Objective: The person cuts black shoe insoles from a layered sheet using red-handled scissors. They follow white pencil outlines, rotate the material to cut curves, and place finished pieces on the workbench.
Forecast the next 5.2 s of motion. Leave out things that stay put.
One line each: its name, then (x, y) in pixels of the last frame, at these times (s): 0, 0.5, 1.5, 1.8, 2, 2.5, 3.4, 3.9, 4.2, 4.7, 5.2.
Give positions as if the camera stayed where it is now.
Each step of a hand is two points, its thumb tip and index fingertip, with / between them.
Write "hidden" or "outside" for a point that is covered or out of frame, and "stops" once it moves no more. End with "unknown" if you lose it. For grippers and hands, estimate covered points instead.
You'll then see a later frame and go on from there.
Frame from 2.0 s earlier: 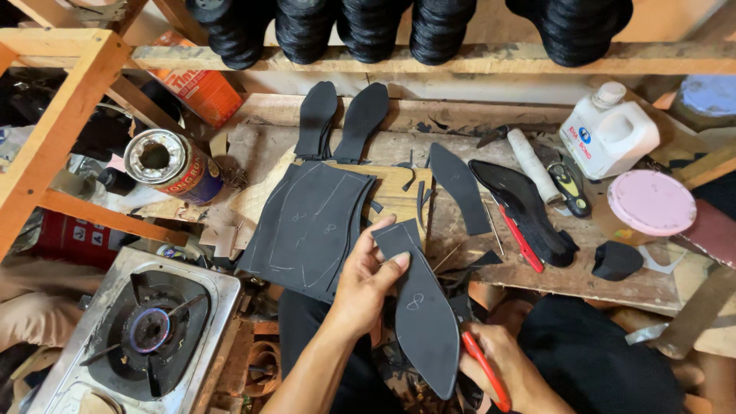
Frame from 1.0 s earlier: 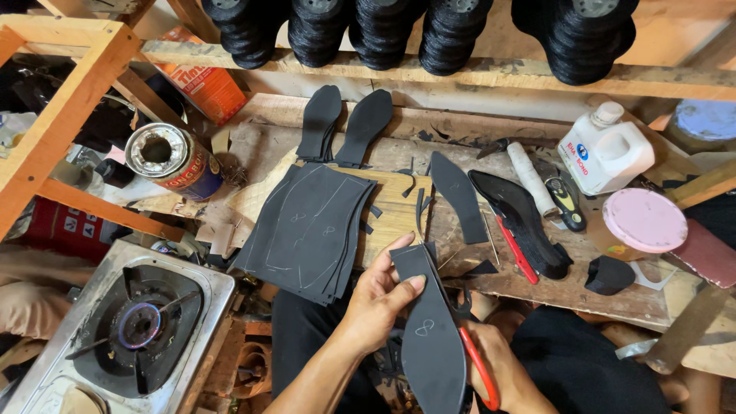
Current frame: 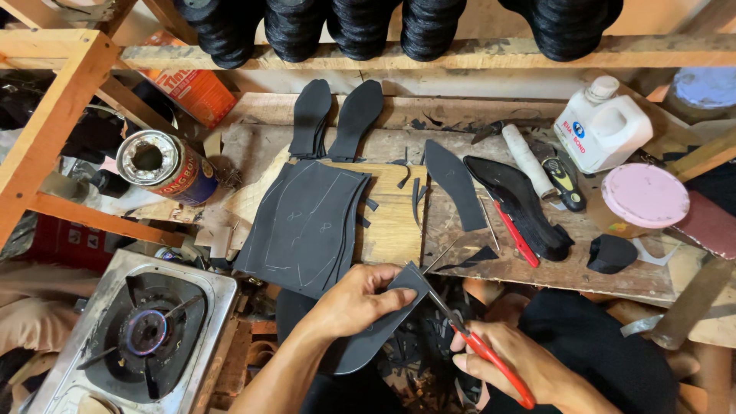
red-handled scissors: (462, 330) (461, 327) (469, 247) (484, 257) (493, 253) stops
black insole marked 8: (374, 328) (370, 325) (384, 250) (409, 250) (424, 255) (545, 190) (514, 210) (512, 206) (514, 205) (510, 206) (487, 220)
black pointed shoe sole: (517, 205) (517, 205) (517, 205) (517, 205) (517, 205) (495, 175) (529, 212) (516, 206) (512, 214) (506, 228) (499, 242)
left hand: (410, 298)/(414, 299) (408, 295)/(416, 294) (420, 223)/(418, 189) (452, 225)/(446, 179) (460, 229)/(470, 186) (482, 163)/(481, 160) (472, 211)/(476, 172) (482, 196)/(484, 172) (482, 193)/(485, 171) (480, 195)/(483, 176) (447, 202)/(452, 178)
right hand: (459, 362)/(458, 351) (457, 355)/(467, 352) (456, 246)/(476, 237) (466, 256)/(484, 235) (477, 255)/(476, 223) (561, 221)/(566, 194) (549, 236)/(545, 201) (548, 232)/(542, 199) (546, 232)/(541, 198) (547, 233)/(541, 201) (515, 264)/(521, 211)

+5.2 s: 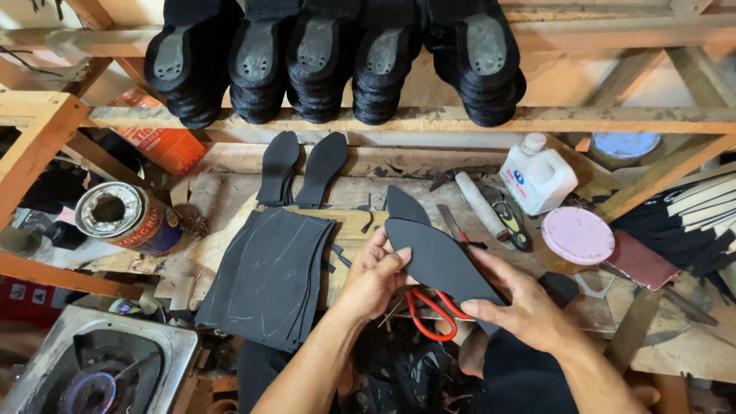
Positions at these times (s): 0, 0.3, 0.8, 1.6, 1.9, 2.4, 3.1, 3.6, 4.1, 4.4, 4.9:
black insole marked 8: (444, 266) (416, 274) (409, 282) (396, 293) (386, 293) (385, 298) (400, 293) (439, 252) (474, 234) (466, 234) (488, 231)
black pointed shoe sole: (458, 285) (430, 300) (417, 310) (401, 319) (390, 319) (387, 322) (408, 314) (457, 277) (505, 242) (478, 242) (456, 236)
left hand: (407, 250)/(411, 228) (383, 255)/(390, 240) (374, 263)/(381, 246) (361, 278)/(366, 256) (369, 289)/(361, 261) (368, 292)/(359, 263) (384, 288)/(373, 264) (423, 242)/(408, 220) (444, 220)/(444, 208) (425, 227)/(416, 213) (425, 241)/(432, 228)
right hand: (471, 306)/(474, 255) (446, 310)/(433, 283) (436, 314)/(428, 292) (425, 329)/(418, 304) (416, 330)/(408, 307) (413, 333)/(403, 312) (425, 327)/(420, 307) (452, 289)/(472, 246) (480, 266)/(507, 237) (477, 265)/(501, 240) (522, 257)/(488, 255)

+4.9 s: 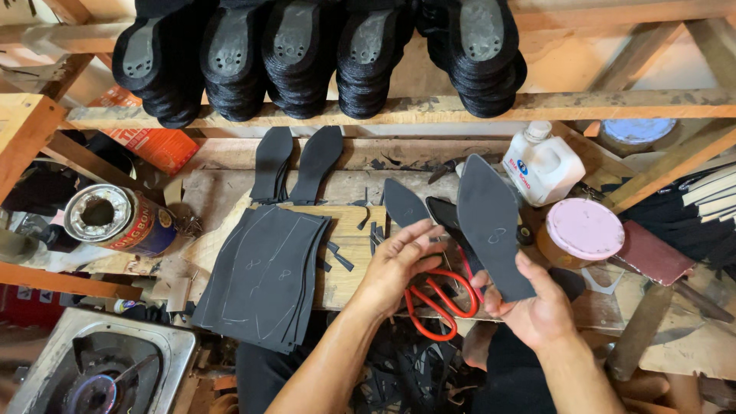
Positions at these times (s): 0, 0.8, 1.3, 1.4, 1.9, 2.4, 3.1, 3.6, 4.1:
red-handled scissors: (432, 294) (432, 294) (401, 288) (400, 288) (415, 288) (453, 262) (479, 267) (455, 282) (413, 298)
black insole marked 8: (491, 228) (427, 251) (355, 251) (350, 246) (360, 239) (397, 227) stops
black sheet with insole outline: (269, 275) (269, 275) (269, 275) (269, 275) (269, 275) (269, 275) (280, 260) (282, 268) (335, 343)
left hand: (423, 240)/(431, 224) (402, 259)/(410, 246) (337, 255)/(347, 241) (334, 250)/(342, 236) (341, 240)/(350, 227) (375, 227)/(381, 218) (304, 285)/(270, 254) (277, 295)/(274, 262) (300, 310)/(302, 316)
right hand: (527, 255)/(491, 252) (472, 271)/(445, 274) (428, 302)/(430, 282) (425, 306)/(428, 282) (438, 303)/(439, 276) (471, 286)/(474, 268) (478, 290)/(468, 277) (455, 298)/(453, 305) (436, 298)/(414, 310)

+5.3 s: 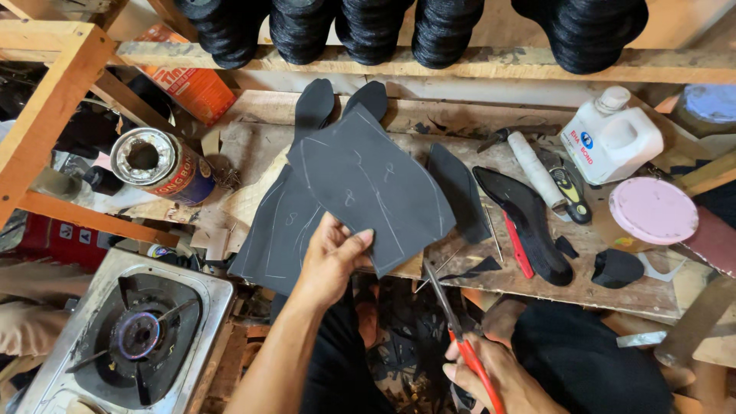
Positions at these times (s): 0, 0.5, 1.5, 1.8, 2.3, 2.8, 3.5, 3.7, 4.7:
black sheet with insole outline: (368, 193) (392, 205) (397, 211) (398, 212) (407, 223) (407, 227) (414, 238) (414, 239) (421, 258)
left hand: (368, 234)/(364, 206) (392, 250)/(391, 222) (400, 255)/(397, 226) (400, 258)/(395, 228) (412, 269)/(406, 234) (406, 252)/(398, 225) (418, 267)/(408, 234) (416, 264)/(406, 230) (422, 277)/(408, 234)
right hand: (440, 367)/(446, 351) (443, 352)/(445, 340) (448, 355)/(457, 362) (447, 354)/(455, 363) (445, 345)/(450, 349) (444, 348)/(455, 356) (447, 346)/(459, 353) (446, 347)/(459, 358) (450, 341)/(444, 330)

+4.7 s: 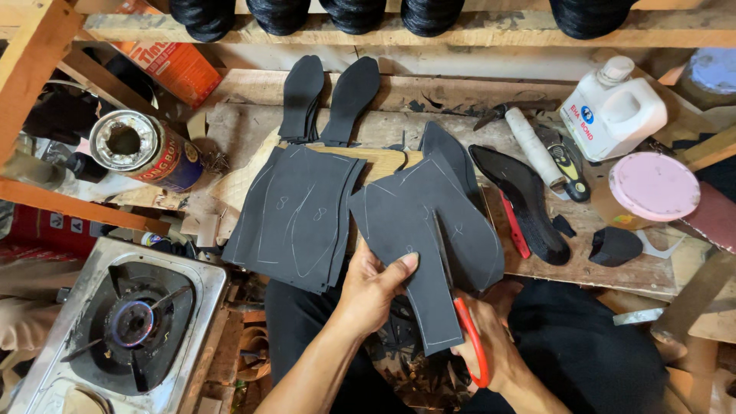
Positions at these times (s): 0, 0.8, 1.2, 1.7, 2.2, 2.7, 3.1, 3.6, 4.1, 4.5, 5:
red-handled scissors: (460, 308) (460, 305) (456, 298) (460, 299) (467, 302) (454, 269) (458, 264) (446, 245) (434, 230) (422, 209) (432, 197)
black sheet with insole outline: (412, 239) (418, 247) (415, 251) (414, 266) (412, 271) (404, 253) (401, 250) (391, 245) (373, 235) (359, 218) (346, 234)
black sheet offcut: (466, 236) (473, 240) (472, 238) (468, 233) (471, 237) (460, 213) (457, 211) (445, 204) (426, 196) (408, 196) (401, 185)
left hand: (413, 259)/(399, 216) (405, 252)/(393, 211) (401, 243)/(390, 206) (405, 249)/(398, 211) (404, 252)/(399, 211) (402, 233)/(400, 196) (400, 227)/(401, 192) (392, 222)/(396, 190) (376, 208)/(381, 175) (361, 193)/(366, 163) (356, 201)/(365, 181)
right hand: (442, 323)/(437, 311) (446, 321)/(446, 330) (443, 317)/(439, 314) (449, 324)/(453, 329) (452, 328)/(463, 337) (443, 293)/(459, 300) (446, 287)/(459, 299) (434, 268)/(447, 277) (425, 253)/(443, 263) (411, 233)/(432, 243) (417, 225)/(429, 238)

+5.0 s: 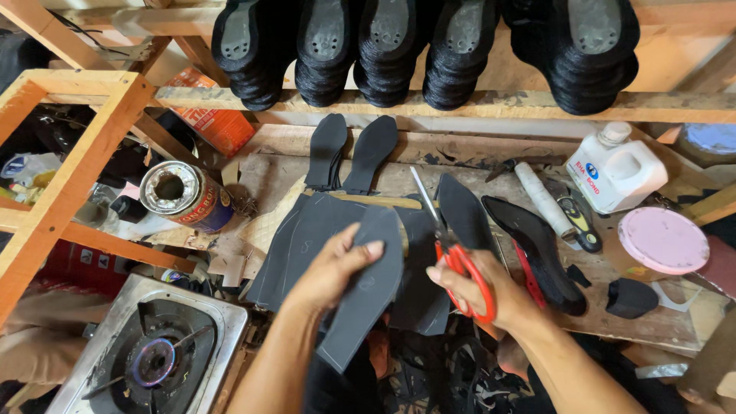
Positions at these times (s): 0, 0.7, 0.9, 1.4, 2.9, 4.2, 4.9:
red-handled scissors: (450, 248) (460, 320) (461, 321) (460, 327) (465, 329) (486, 360) (472, 348)
black sheet with insole outline: (368, 282) (402, 334) (401, 336) (390, 342) (377, 289) (365, 274) (382, 271)
left hand: (379, 251)/(386, 231) (419, 294)/(428, 269) (421, 295)/(430, 270) (413, 304)/(425, 280) (424, 289)/(418, 275) (411, 303)/(411, 286) (421, 296)/(412, 280)
right hand: (436, 275)/(447, 288) (445, 342)/(433, 322) (446, 343)/(434, 321) (445, 353)/(446, 347) (447, 348)/(445, 345) (479, 391)/(490, 385) (459, 371)/(462, 368)

